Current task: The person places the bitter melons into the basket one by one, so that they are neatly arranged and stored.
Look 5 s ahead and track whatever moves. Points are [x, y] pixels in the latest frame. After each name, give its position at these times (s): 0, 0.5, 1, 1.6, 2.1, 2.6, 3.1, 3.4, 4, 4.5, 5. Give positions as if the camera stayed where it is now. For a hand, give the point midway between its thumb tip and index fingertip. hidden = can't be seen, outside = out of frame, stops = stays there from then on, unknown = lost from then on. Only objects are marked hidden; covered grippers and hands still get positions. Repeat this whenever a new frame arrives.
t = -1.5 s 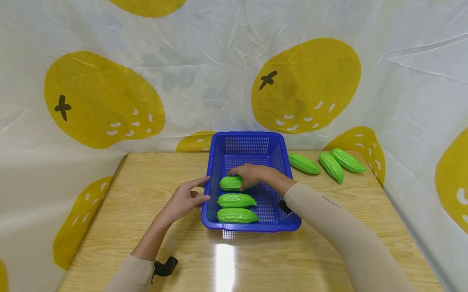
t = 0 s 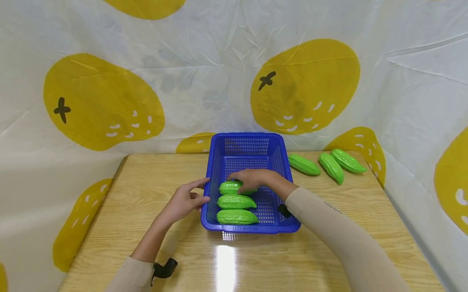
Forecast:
right hand: [236, 188] [236, 184] [239, 164] [262, 145] [295, 140] [309, 154] [307, 162] [305, 163] [306, 164] [307, 165] [309, 158]

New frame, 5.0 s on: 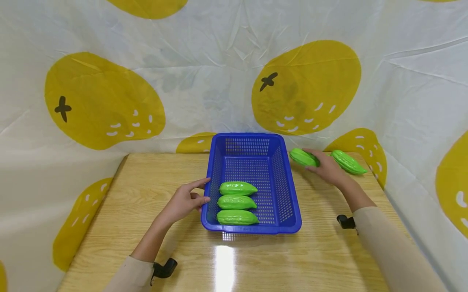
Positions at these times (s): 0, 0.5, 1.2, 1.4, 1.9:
green bitter melon: [305, 158] [307, 149] [292, 142] [282, 141] [263, 134]
right hand: [310, 158] [310, 149] [295, 143] [286, 141] [267, 134]

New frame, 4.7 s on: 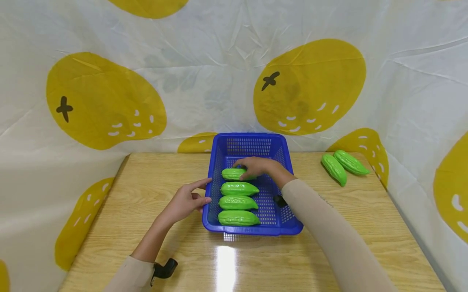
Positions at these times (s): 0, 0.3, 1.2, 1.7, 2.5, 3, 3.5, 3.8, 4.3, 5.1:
right hand: [241, 175] [240, 177] [241, 175] [241, 175] [242, 166] [251, 149] [281, 142] [300, 143] [331, 146] [342, 160]

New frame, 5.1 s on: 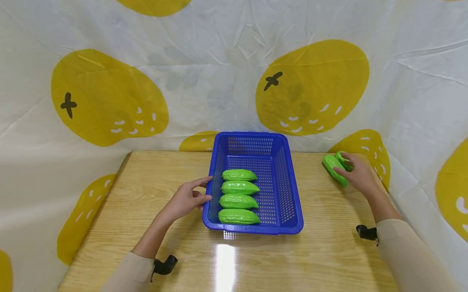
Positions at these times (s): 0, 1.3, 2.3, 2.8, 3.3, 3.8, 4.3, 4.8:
green bitter melon: [334, 169] [333, 167] [335, 167] [331, 161] [320, 156] [309, 149] [289, 139] [271, 135]
right hand: [343, 160] [340, 165] [342, 165] [339, 161] [329, 156] [317, 146] [296, 137] [280, 134]

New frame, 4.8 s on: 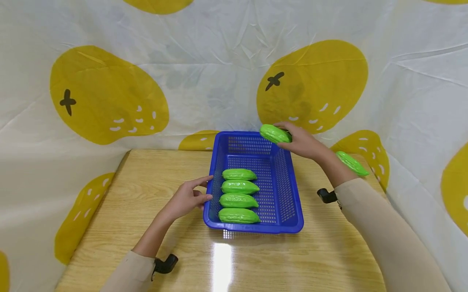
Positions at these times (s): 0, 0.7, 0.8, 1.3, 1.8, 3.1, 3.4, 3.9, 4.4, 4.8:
green bitter melon: [276, 135] [256, 139] [253, 141] [247, 148] [243, 154] [241, 163] stops
right hand: [281, 134] [261, 140] [258, 141] [251, 148] [248, 153] [246, 162] stops

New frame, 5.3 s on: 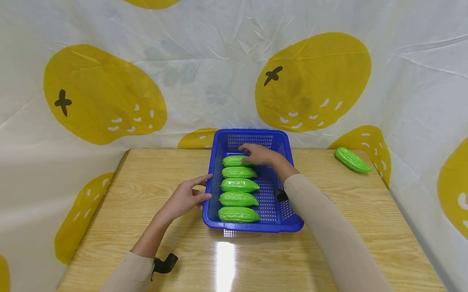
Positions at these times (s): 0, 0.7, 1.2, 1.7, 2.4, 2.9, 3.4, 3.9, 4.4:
right hand: [244, 155] [259, 140] [286, 139] [322, 145] [352, 149] [356, 157] stops

